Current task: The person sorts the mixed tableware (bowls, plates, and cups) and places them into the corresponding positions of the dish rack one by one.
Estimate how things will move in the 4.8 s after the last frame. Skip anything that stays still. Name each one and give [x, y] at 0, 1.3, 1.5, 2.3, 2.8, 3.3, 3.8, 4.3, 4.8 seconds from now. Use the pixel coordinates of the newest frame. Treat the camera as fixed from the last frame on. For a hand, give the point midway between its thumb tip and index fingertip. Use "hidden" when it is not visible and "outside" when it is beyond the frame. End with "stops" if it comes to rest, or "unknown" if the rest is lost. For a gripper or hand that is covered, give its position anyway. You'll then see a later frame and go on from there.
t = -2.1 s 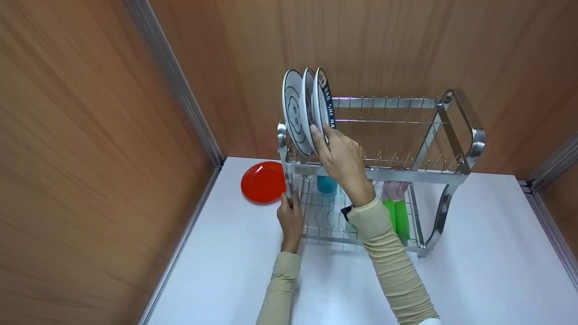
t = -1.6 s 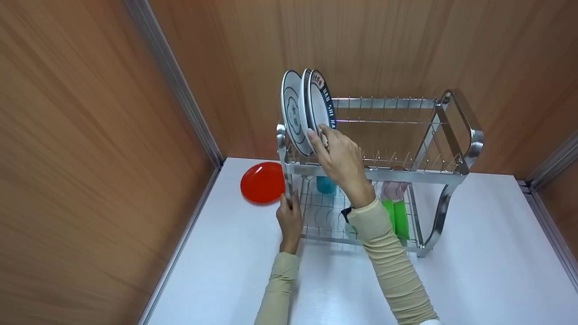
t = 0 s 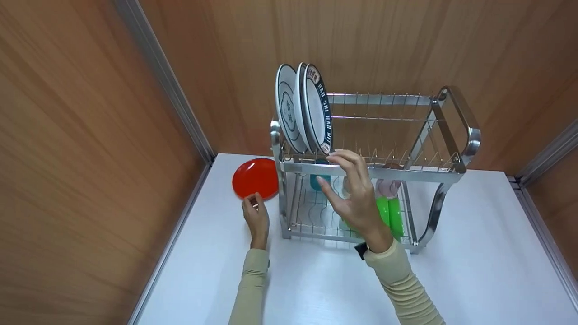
red plate: [256, 180] [256, 179] [256, 180] [253, 187] [247, 190] [244, 197] [242, 204] [243, 217] [254, 224]
left hand: [255, 195] [245, 196] [245, 196] [232, 199] [223, 207] [219, 214] [218, 222] [218, 231] [226, 235]
right hand: [319, 170] [307, 216] [303, 220] [294, 233] [289, 237] [287, 237] [285, 235] [277, 235] [273, 229]

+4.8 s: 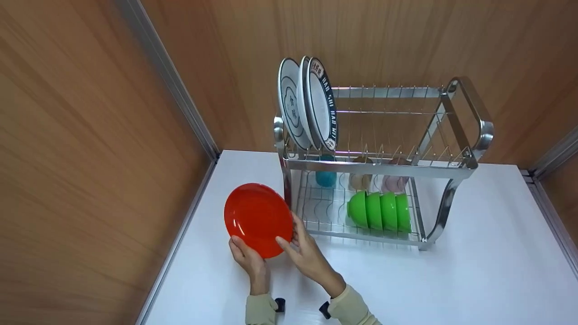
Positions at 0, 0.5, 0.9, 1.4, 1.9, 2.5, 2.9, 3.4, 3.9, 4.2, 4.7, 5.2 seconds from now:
red plate: [259, 220] [265, 225] [264, 230] [268, 232] [284, 238] [312, 235] [325, 230] [335, 223] [356, 203] [358, 190] [361, 170] [362, 159]
left hand: [232, 231] [231, 234] [224, 241] [229, 237] [251, 239] [295, 239] [313, 240] [311, 224] [297, 206] [288, 201] [287, 195] [289, 193]
right hand: [278, 226] [290, 221] [283, 231] [268, 261] [282, 250] [304, 251] [316, 248] [327, 243] [343, 232] [347, 221] [346, 204] [346, 192]

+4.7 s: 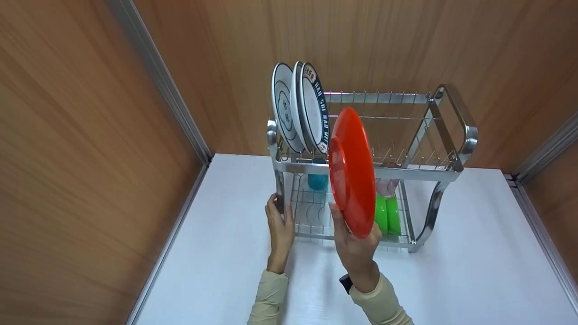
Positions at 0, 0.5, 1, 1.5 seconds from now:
red plate: [352, 172] [353, 162] [357, 137] [348, 119]
right hand: [338, 206] [337, 194] [337, 166] [327, 149]

